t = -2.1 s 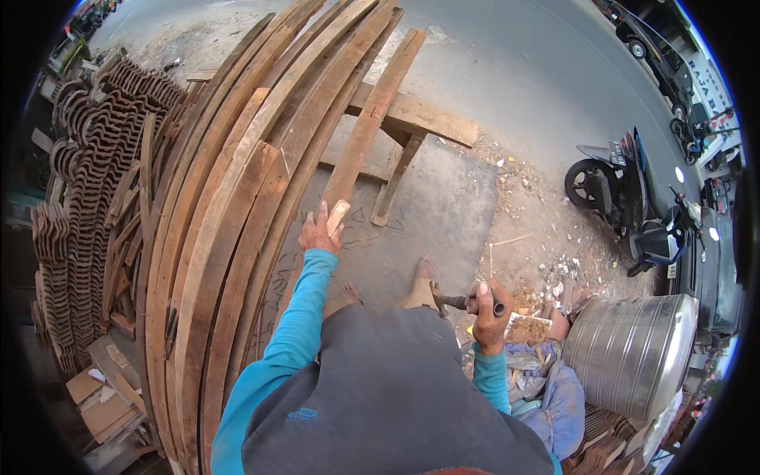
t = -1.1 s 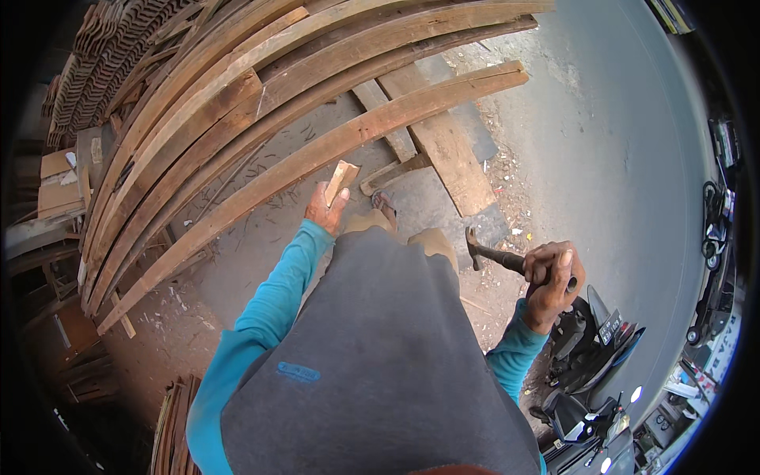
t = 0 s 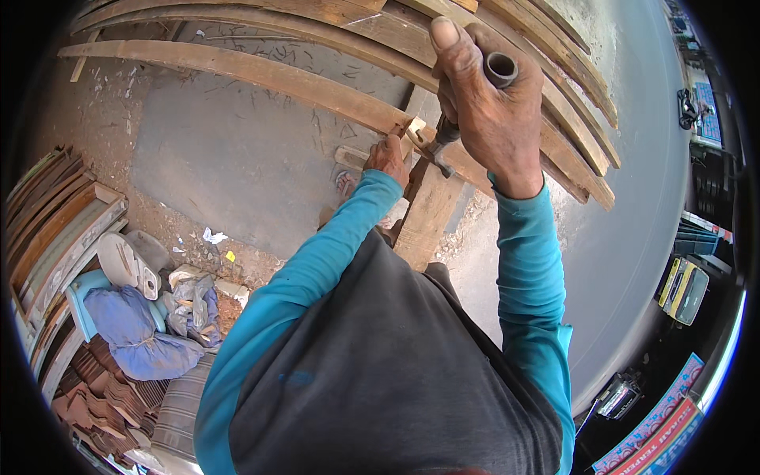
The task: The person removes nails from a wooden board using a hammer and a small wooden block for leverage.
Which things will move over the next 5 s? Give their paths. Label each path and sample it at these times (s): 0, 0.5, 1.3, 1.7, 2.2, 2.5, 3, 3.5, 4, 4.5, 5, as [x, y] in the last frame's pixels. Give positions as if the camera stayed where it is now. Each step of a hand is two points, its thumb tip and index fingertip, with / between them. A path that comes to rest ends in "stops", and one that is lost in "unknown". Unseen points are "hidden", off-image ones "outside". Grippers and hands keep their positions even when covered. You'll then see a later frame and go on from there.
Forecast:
claw hammer: [449, 128] [342, 96] [436, 180] [525, 173] [539, 227] [508, 246] [435, 234] [451, 238] [457, 238] [417, 245] [406, 247]
small wooden block: [412, 132] [411, 145] [420, 147] [425, 138] [422, 160] [391, 169] [323, 80] [330, 88] [306, 136] [296, 176] [291, 157]
long wooden board: [243, 67] [243, 67] [243, 67] [243, 67] [243, 67] [243, 67] [219, 63] [222, 69] [228, 98] [222, 106] [216, 106]
left hand: [407, 156]/[393, 139] [410, 155]/[396, 142] [423, 164]/[406, 154] [430, 156]/[414, 149] [434, 168]/[436, 162] [408, 180]/[402, 170] [319, 96]/[316, 74] [315, 105]/[328, 86] [287, 140]/[308, 110] [279, 174]/[290, 150] [272, 147]/[290, 131]
right hand: [438, 38]/[455, 90] [242, 39]/[272, 36] [369, 119]/[401, 123] [620, 177]/[600, 185] [621, 241]/[600, 241] [551, 248]/[544, 255] [486, 221]/[476, 241] [479, 238]/[471, 252] [490, 262]/[476, 269] [455, 254]/[446, 263] [460, 252]/[445, 262]

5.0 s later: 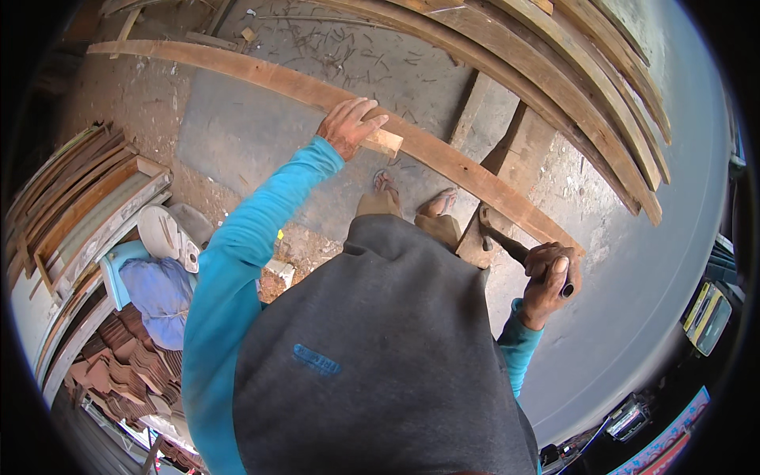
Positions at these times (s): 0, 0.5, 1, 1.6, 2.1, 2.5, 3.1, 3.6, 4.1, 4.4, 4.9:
claw hammer: [513, 247] [489, 246] [534, 257] [437, 209] [288, 102] [265, 31] outside outside [113, 18] hidden hidden
small wooden block: [381, 141] [395, 70] [342, 229] [252, 175] [199, 33] outside outside [175, 8] [129, 49] [127, 29] [132, 30]
long wooden board: [285, 81] [297, 46] [249, 34] [249, 34] [249, 34] [229, 19] [206, 10] [174, 6] [143, 21] [149, 23] [157, 22]
left hand: [360, 128]/[384, 114] [378, 80]/[385, 62] [351, 228]/[343, 238] [258, 177]/[253, 177] [204, 36]/[200, 30] [213, 1]/outside [190, 10]/outside [170, 19]/[172, 7] [130, 49]/[130, 48] [132, 21]/[129, 30] [136, 20]/[137, 27]
right hand: [565, 257]/[543, 265] [539, 247]/[523, 252] [582, 240]/[566, 244] [463, 154]/[464, 174] [270, 89]/[285, 107] [249, 25]/[262, 39] outside/[219, 4] [110, 0]/[119, 7] [111, 21]/[117, 20] unknown

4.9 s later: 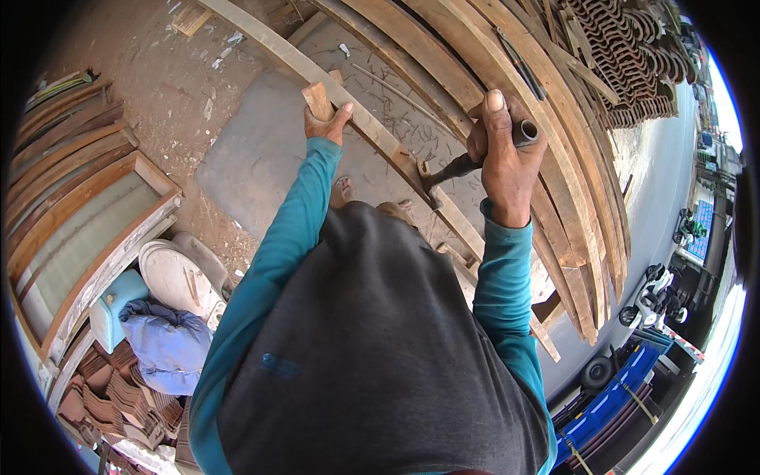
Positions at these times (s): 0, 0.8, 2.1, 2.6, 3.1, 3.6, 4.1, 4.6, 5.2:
claw hammer: [461, 166] [481, 162] [463, 164] [451, 137] [386, 119] [453, 114] [448, 105] [443, 82] [433, 83]
small wooden block: [318, 102] [401, 168] [431, 211] [439, 199] [440, 203] [430, 185] [427, 169] stops
long wooden board: [389, 147] [399, 162] [401, 161] [405, 162] [407, 162] [402, 166] [398, 158] [395, 153] [395, 150]
left hand: [350, 103]/[320, 96] [404, 178]/[394, 180] [407, 196]/[396, 200] [434, 195]/[410, 190] [426, 197]/[409, 192] [422, 215]/[405, 194] [417, 183]/[401, 167] [413, 185]/[400, 168] [416, 179]/[400, 163]
right hand: [494, 94]/[482, 128] [528, 99]/[510, 131] [364, 242]/[363, 216] [374, 252]/[379, 231] [240, 167]/[265, 153] [298, 98]/[330, 68] [339, 43]/[371, 36] outside/[366, 13] outside/[372, 2]

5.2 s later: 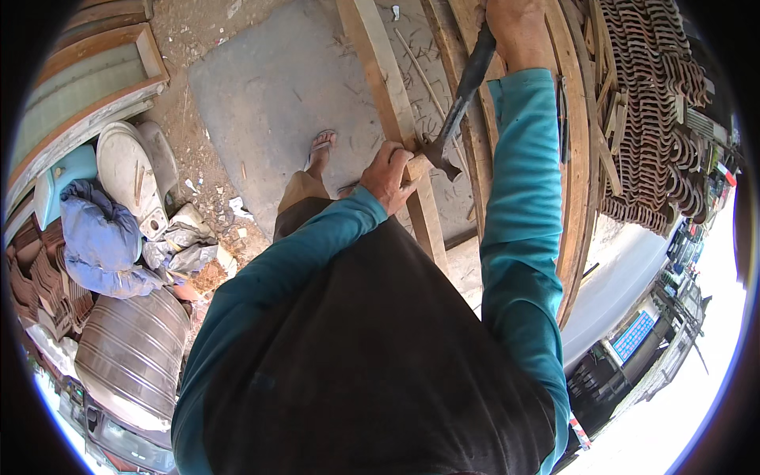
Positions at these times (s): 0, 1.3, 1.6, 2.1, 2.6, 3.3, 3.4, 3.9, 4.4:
claw hammer: [467, 89] [419, 115] [442, 151] [452, 241] [526, 233] [493, 238] [493, 238] [493, 238] hidden
long wooden board: [404, 137] [403, 148] [406, 155] [384, 145] [405, 188] [397, 139] stops
left hand: [414, 179]/[408, 156] [397, 74]/[352, 52] [403, 81]/[367, 57] [397, 74]/[355, 59] [445, 178]/[440, 147] [421, 151]/[440, 123] [418, 130]/[433, 109] [305, 178]/[302, 160] [269, 242]/[268, 232]
right hand: outside [404, 72]/[412, 95] [475, 129]/[475, 150] [545, 322]/[536, 322] [584, 354]/[580, 350] [433, 252]/[422, 259] [405, 248]/[398, 253] [308, 271]/[307, 273] [263, 306]/[258, 307]

